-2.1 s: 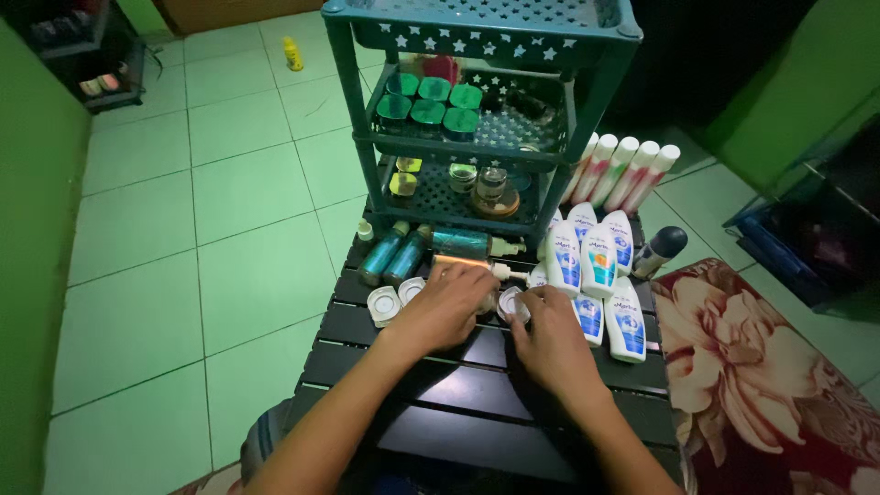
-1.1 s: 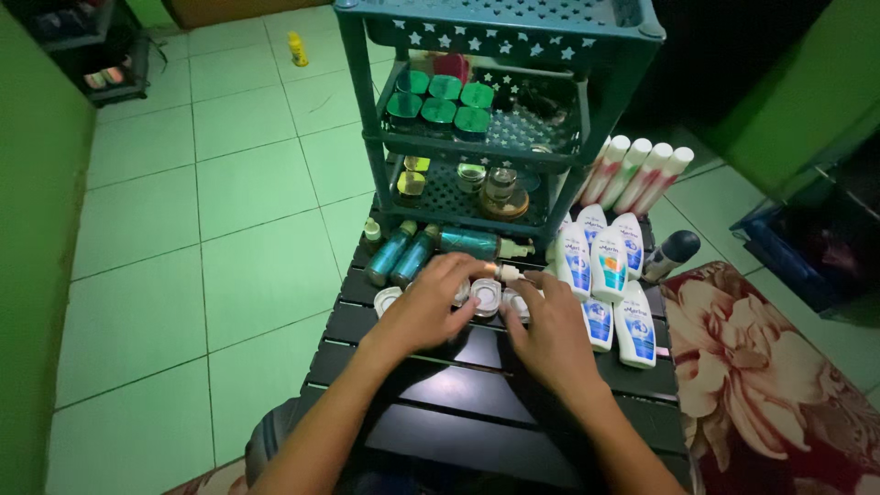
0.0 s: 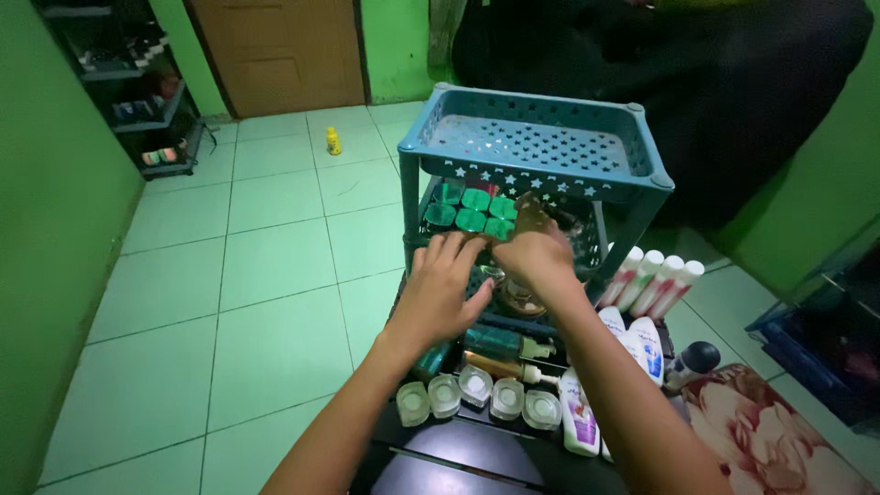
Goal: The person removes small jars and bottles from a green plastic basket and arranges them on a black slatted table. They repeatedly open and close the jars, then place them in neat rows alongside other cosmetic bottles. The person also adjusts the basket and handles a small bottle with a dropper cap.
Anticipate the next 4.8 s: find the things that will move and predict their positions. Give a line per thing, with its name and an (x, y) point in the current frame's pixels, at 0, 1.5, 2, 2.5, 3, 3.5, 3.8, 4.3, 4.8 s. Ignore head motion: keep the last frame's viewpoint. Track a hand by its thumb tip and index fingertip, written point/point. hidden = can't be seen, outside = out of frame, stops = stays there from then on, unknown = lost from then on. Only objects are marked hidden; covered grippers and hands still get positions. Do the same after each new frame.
small clear jar with green lid: (499, 231) (433, 420) (421, 455) (434, 441) stops
left hand: (488, 285)/(483, 239) (446, 451)/(434, 395) (428, 485)/(418, 436) (430, 475)/(424, 447) (440, 456)/(429, 425) (471, 390)/(459, 356) (474, 357)/(460, 318) (484, 277)/(472, 235) (485, 241)/(472, 236)
right hand: (492, 234)/(518, 209) (471, 404)/(468, 389) (472, 428)/(474, 417) (464, 446)/(466, 428) (465, 449)/(469, 431) (486, 417)/(491, 397) (498, 356)/(508, 335) (509, 232)/(522, 210) (487, 234)/(508, 211)

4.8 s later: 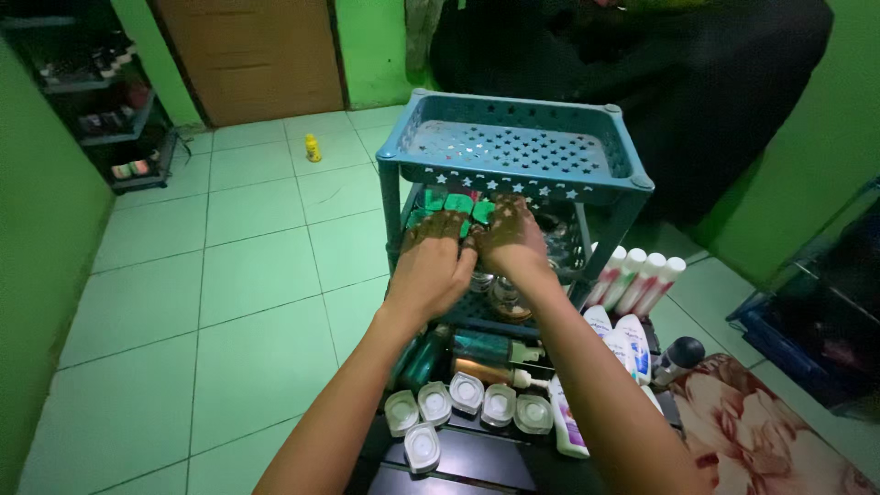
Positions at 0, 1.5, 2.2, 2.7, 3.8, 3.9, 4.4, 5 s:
small clear jar with green lid: (484, 213) (470, 368) (474, 456) (458, 449) (460, 441) stops
left hand: (469, 247)/(456, 241) (481, 409)/(466, 337) (481, 493)/(484, 434) (447, 449)/(453, 416) (457, 400)/(454, 367) (460, 382)/(455, 342) (457, 287)/(438, 239) (448, 284)/(427, 261)
right hand: (472, 238)/(492, 214) (496, 367)/(486, 368) (491, 454)/(488, 446) (483, 466)/(487, 447) (484, 398)/(493, 382) (484, 369)/(494, 349) (470, 251)/(493, 243) (440, 234)/(462, 209)

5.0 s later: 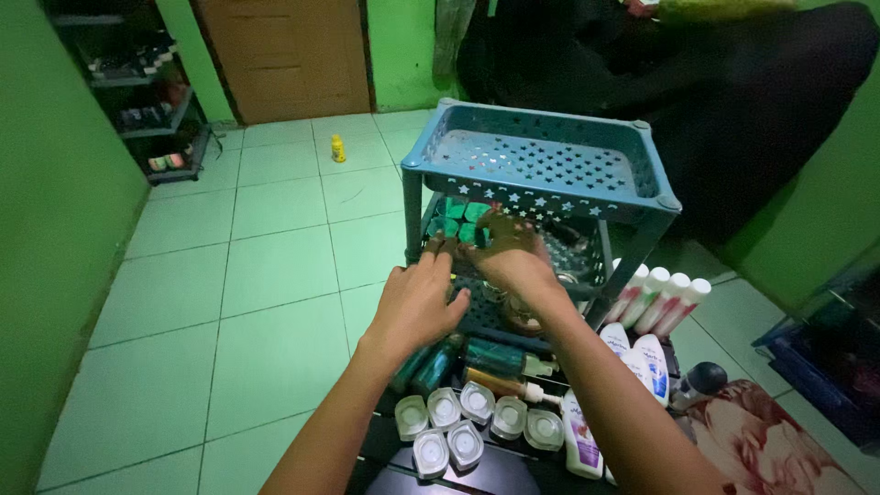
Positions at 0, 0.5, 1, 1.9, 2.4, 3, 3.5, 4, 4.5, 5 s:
small clear jar with green lid: (472, 234) (490, 242) (507, 326) (517, 472) (512, 466) (507, 458) stops
left hand: (465, 295)/(445, 271) (472, 310)/(451, 251) (501, 380)/(479, 307) outside/(520, 448) outside/(515, 438) (496, 414)/(502, 387) (480, 419)/(491, 387) (482, 426)/(477, 384) stops
right hand: (459, 245)/(482, 220) (487, 260)/(507, 225) (527, 332)/(524, 313) (540, 473)/(529, 456) (529, 478)/(526, 450) (523, 427)/(528, 406) (518, 428)/(522, 404) (513, 433)/(524, 399) stops

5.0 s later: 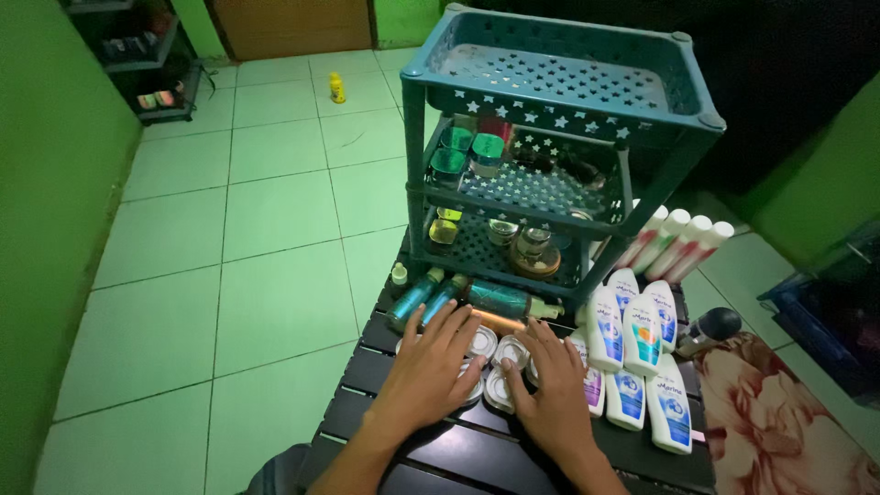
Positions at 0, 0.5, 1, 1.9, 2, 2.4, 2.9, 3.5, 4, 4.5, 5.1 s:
small clear jar with green lid: (487, 151) (487, 151) (487, 151) (487, 151) (487, 151) (486, 140) (506, 178) (545, 374) (553, 422) (549, 409) (540, 408)
left hand: (481, 361)/(474, 316) (481, 359)/(473, 317) (480, 360)/(474, 317) (477, 228)/(470, 185) (476, 230)/(468, 189) (477, 203)/(465, 191) (488, 218)/(476, 168) (553, 411)/(552, 352) (557, 452)/(563, 400) (545, 435)/(549, 380) (535, 421)/(536, 368)
right hand: (508, 366)/(519, 334) (507, 365)/(517, 334) (510, 366)/(520, 335) (494, 179)/(507, 155) (480, 165)/(507, 138) (473, 158)/(489, 133) (508, 199)/(521, 159) (566, 374)/(555, 365) (572, 451)/(574, 411) (565, 436)/(578, 406) (561, 413)/(579, 387)

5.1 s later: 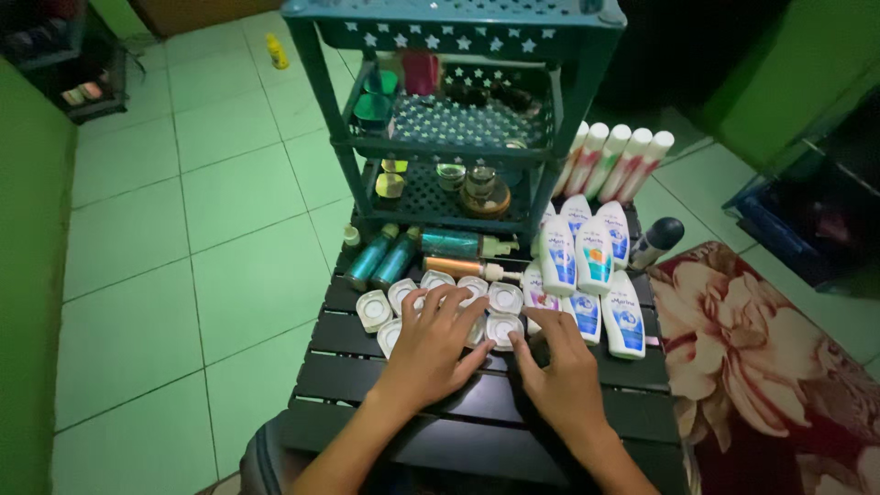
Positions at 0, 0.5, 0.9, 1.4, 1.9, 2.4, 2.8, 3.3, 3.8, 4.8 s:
small clear jar with gold lid: (389, 186) (389, 186) (389, 186) (389, 186) (395, 189) (400, 188) (423, 216) (416, 287) (392, 332) (353, 351)
left hand: (490, 348)/(485, 300) (454, 299)/(439, 250) (427, 269)/(409, 222) (407, 256)/(385, 217) (393, 257)/(372, 222) (395, 263)/(377, 224) (392, 263)/(388, 227) (410, 317)/(405, 265) (394, 359)/(386, 311) (360, 375)/(351, 318)
right hand: (514, 337)/(528, 311) (475, 289)/(483, 260) (461, 261)/(469, 228) (431, 231)/(441, 203) (388, 193)/(406, 179) (391, 201)/(400, 167) (418, 237)/(427, 201) (444, 270)/(428, 274) (420, 321)/(409, 319) (415, 322)/(406, 319)

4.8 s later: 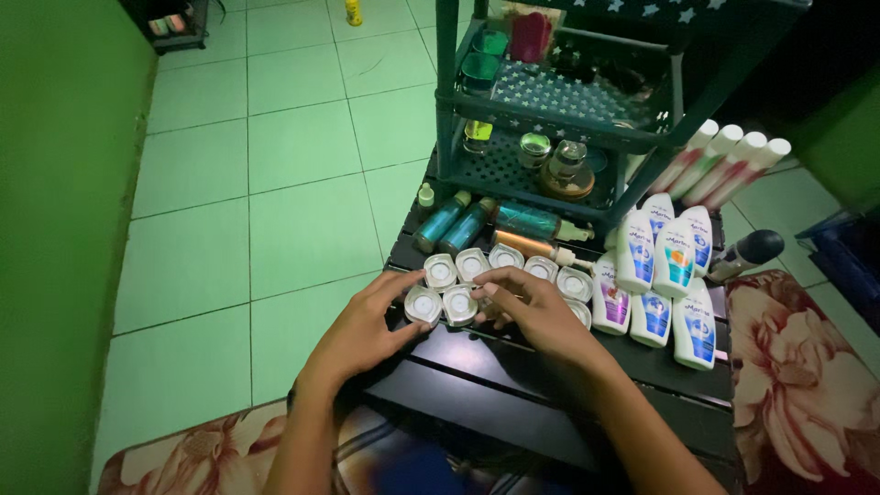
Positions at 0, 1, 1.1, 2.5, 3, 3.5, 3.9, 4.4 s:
small clear jar with gold lid: (477, 135) (477, 135) (477, 135) (482, 142) (510, 192) (544, 274) (569, 350) (570, 350)
left hand: (428, 329)/(425, 272) (473, 249)/(463, 204) (478, 232)/(466, 191) (472, 181)/(458, 156) (482, 204)/(485, 168) (546, 304)/(552, 250) (571, 380)/(568, 330) (559, 367)/(559, 319)
right hand: (489, 287)/(475, 283) (500, 240)/(501, 227) (497, 225)/(501, 210) (472, 149)/(504, 124) (514, 206)/(530, 177) (573, 267)/(554, 285) (588, 340)/(582, 335) (587, 352)/(608, 360)

